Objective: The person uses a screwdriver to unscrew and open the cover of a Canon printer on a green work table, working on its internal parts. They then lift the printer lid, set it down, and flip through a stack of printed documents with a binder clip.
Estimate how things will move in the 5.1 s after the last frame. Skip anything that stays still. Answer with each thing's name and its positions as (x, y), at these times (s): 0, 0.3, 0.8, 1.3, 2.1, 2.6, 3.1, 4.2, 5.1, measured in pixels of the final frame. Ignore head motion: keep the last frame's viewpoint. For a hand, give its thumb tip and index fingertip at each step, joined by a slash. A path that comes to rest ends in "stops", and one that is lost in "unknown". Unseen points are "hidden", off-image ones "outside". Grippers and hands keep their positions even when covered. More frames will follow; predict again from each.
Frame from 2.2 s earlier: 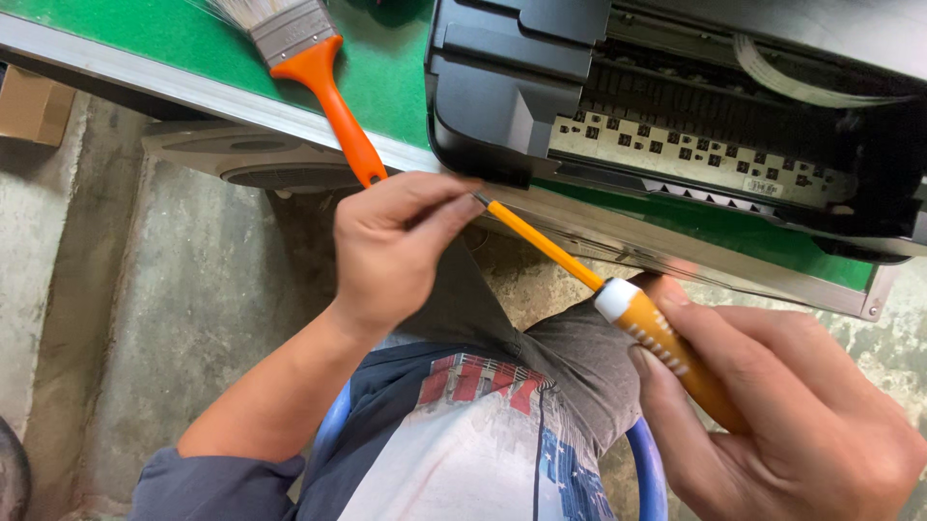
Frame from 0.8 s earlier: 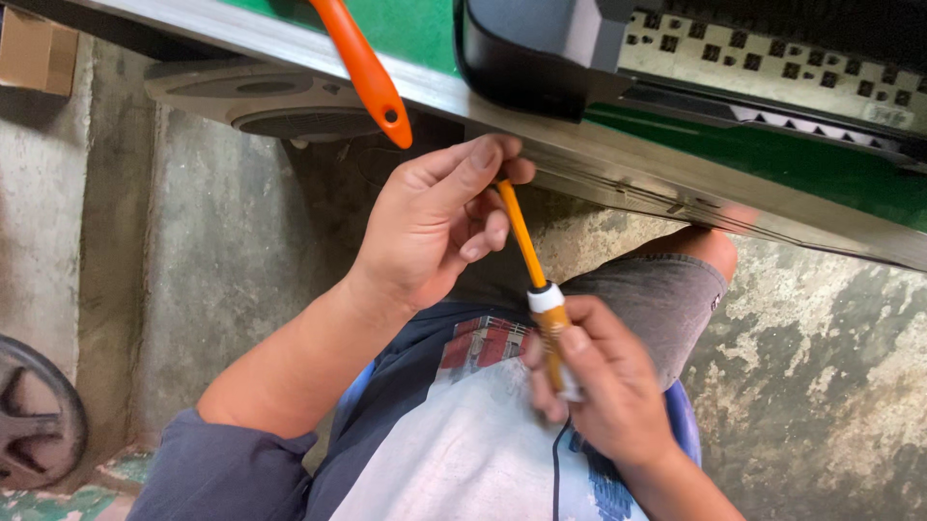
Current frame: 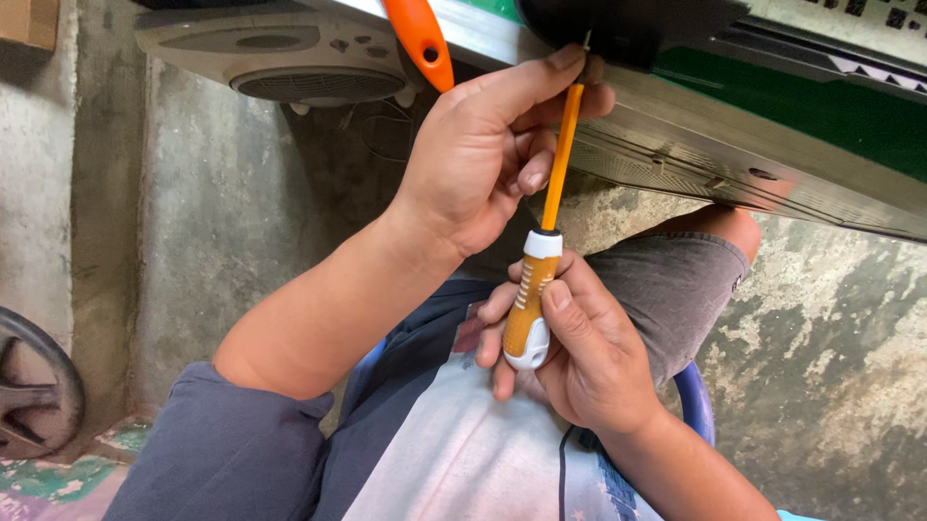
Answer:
orange and white screwdriver: (546, 236) (547, 231) (545, 223) (523, 211) (503, 220) (497, 210) (505, 202) (525, 174) (655, 268)
black Canon printer: (739, 22) (739, 22) (739, 22) (739, 22) (739, 22) (739, 22) (739, 22) outside outside
small screw: (588, 38) (587, 33) (579, 27) (558, 20) (534, 46) (526, 29) (524, 23) hidden hidden
left hand: (555, 55)/(585, 79) (553, 47)/(585, 69) (551, 44)/(568, 72) (522, 67)/(554, 81) (514, 100)/(522, 86) (495, 75)/(533, 88) (503, 89)/(543, 121) outside outside
right hand: (562, 288)/(519, 274) (566, 285)/(519, 269) (567, 276)/(518, 260) (530, 265)/(501, 255) (512, 274)/(474, 262) (516, 269)/(471, 259) (528, 253)/(482, 244) (525, 259)/(527, 226) (663, 314)/(685, 288)

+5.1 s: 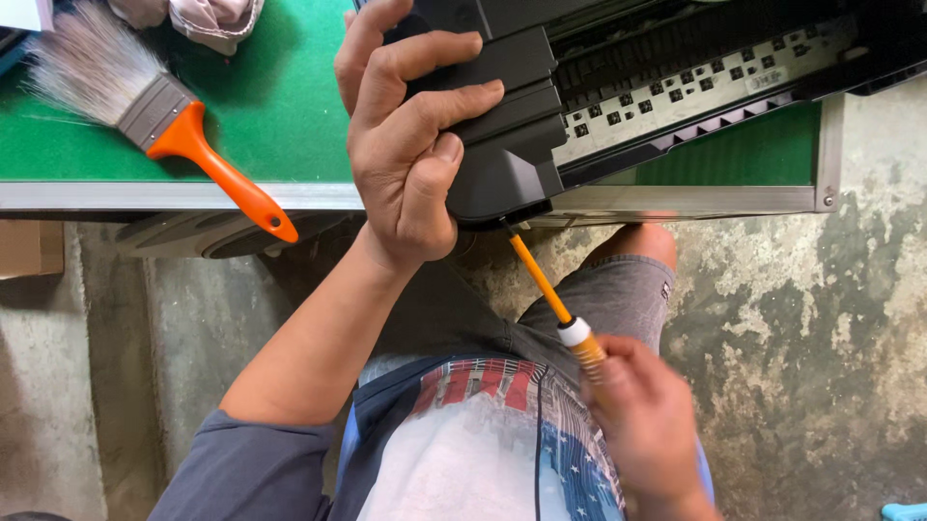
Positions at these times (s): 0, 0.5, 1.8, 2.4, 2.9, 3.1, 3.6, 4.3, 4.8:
orange and white screwdriver: (571, 327) (569, 319) (518, 340) (545, 311) (546, 302) (532, 298) (530, 297) (534, 307) (532, 308)
black Canon printer: (637, 36) (621, 39) outside outside outside outside outside outside outside
left hand: (457, 151)/(496, 97) (441, 156)/(467, 115) (421, 170)/(448, 132) (485, 219)/(449, 184) (471, 210)/(446, 177) (464, 209)/(442, 175) (462, 207)/(441, 170) (467, 215)/(441, 177) (463, 217)/(432, 184)
right hand: (590, 362)/(601, 334) (566, 373)/(599, 326) (529, 385)/(546, 351) (575, 335)/(585, 338) (571, 325)/(578, 331) (569, 319)/(570, 328) (560, 319)/(564, 323) (560, 323)/(568, 329) (553, 330)/(560, 327)

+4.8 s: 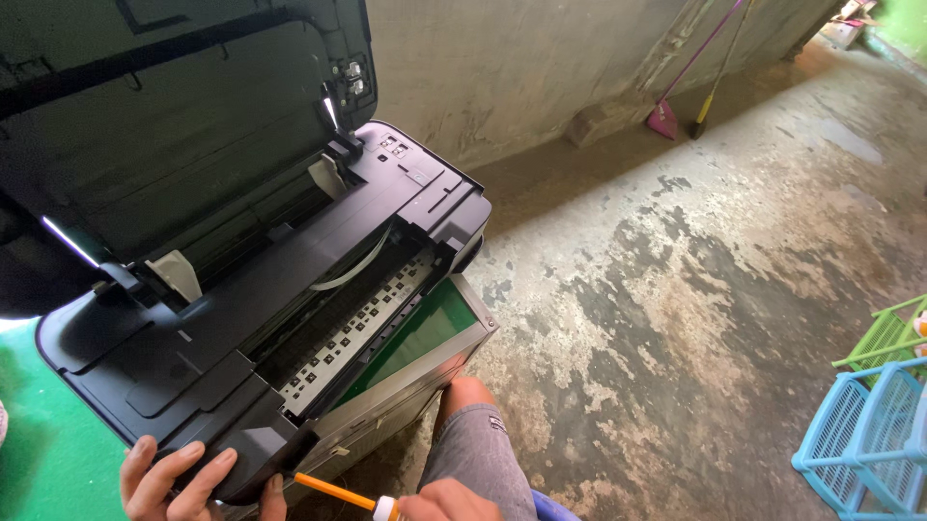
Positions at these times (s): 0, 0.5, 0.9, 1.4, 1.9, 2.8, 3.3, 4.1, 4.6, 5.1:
orange and white screwdriver: (380, 507) (391, 491) (394, 494) (383, 506) (379, 504) (536, 198) (525, 166) (508, 208) hidden hidden
black Canon printer: (280, 269) (322, 259) (310, 262) (306, 268) (310, 266) (303, 241) (299, 231) (238, 253) (238, 253) (229, 260)
left hand: (271, 470)/(225, 461) (280, 457)/(256, 427) (280, 466)/(260, 430) (276, 470)/(257, 435) (276, 467)/(260, 433) (241, 446)/(135, 415) (88, 507)/(46, 409) (250, 404)/(218, 379) outside outside
right hand: (406, 512)/(409, 505) outside/(415, 490) outside/(421, 495) outside/(394, 496) outside/(380, 490) (514, 222)/(515, 229) (510, 177)/(509, 189) (478, 219)/(469, 217) unknown

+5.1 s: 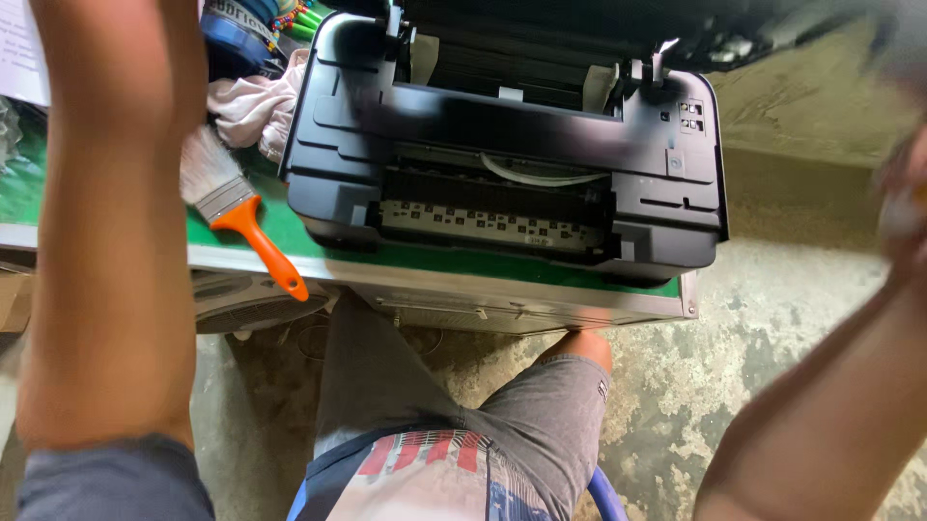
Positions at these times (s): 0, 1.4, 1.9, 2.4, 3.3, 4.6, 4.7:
orange and white screwdriver: hidden (477, 314) (724, 316) (597, 305) (379, 237) (465, 241) (465, 241)
black Canon printer: (507, 133) (551, 151) (535, 160) (545, 118) stops
stack of printed papers with binder clip: (20, 51) (20, 51) (20, 51) (20, 51) (45, 24) (675, 169) (785, 193)
right hand: (919, 90)/outside (522, 339)/(506, 297) (653, 328)/(695, 331) (591, 294)/(594, 287) (409, 274)/(409, 258) (677, 195)/(689, 175) (736, 195)/(757, 173)

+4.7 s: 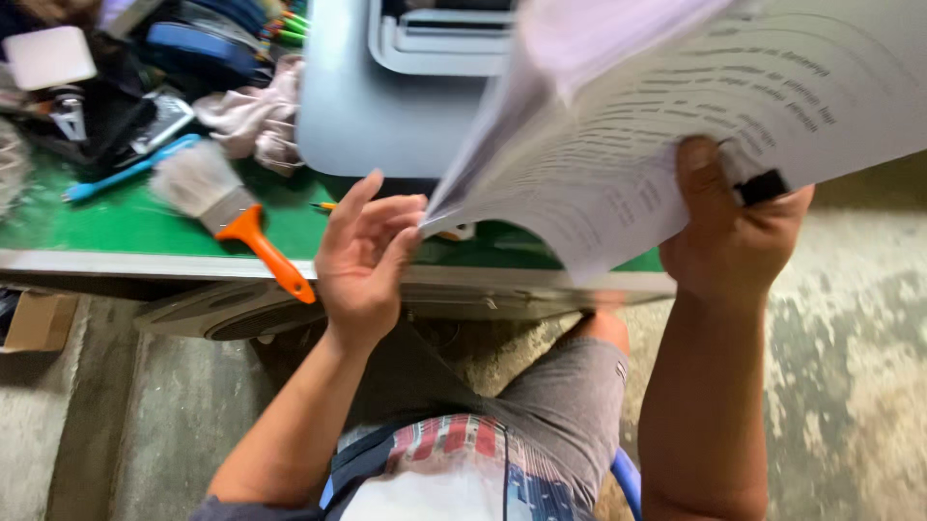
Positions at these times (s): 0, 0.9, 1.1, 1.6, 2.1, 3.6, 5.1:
stack of printed papers with binder clip: (666, 101) (622, 112) (560, 131) (328, 276) (219, 272) (262, 256) (323, 299)
left hand: (417, 237)/(382, 178) (489, 163)/(487, 141) (448, 178)/(448, 149) (357, 189)/(402, 199) (282, 217)/(359, 196) (318, 223)/(354, 196) (420, 398)/(422, 362)
right hand: (694, 146)/(712, 121) (654, 257)/(650, 252) (617, 266)/(603, 261) outside/(484, 299) (427, 320)/(415, 344) (247, 472)/(304, 294) (530, 364)/(500, 331)

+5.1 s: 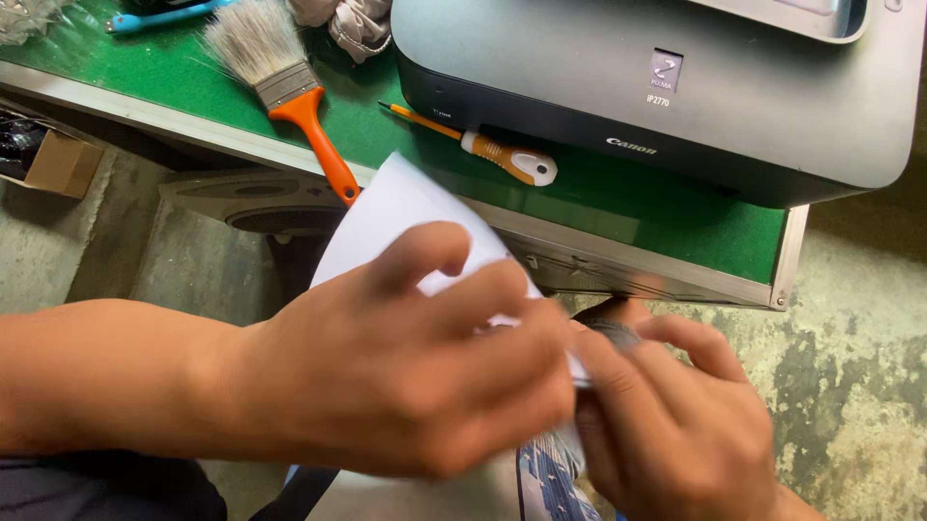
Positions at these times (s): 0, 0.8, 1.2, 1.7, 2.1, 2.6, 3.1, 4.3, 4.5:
stack of printed papers with binder clip: (420, 246) (446, 237) (431, 262) (376, 248) (477, 221) (684, 196) (686, 200) (690, 203) (672, 207)
left hand: (482, 375)/(503, 342) (521, 357)/(482, 342) (450, 333)/(450, 333) (284, 254)/(311, 217) (358, 238)/(383, 216) (561, 195)/(556, 98) (586, 297)/(613, 286) (626, 279)/(645, 235) (565, 82)/(546, 81)
right hand: (602, 369)/(582, 326) (517, 362)/(518, 314) (434, 396)/(437, 349) (544, 329)/(542, 262) (565, 335)/(561, 284) (706, 268)/(715, 225) (758, 257)/(743, 213) (764, 249)/(752, 194) (738, 259)/(733, 208)

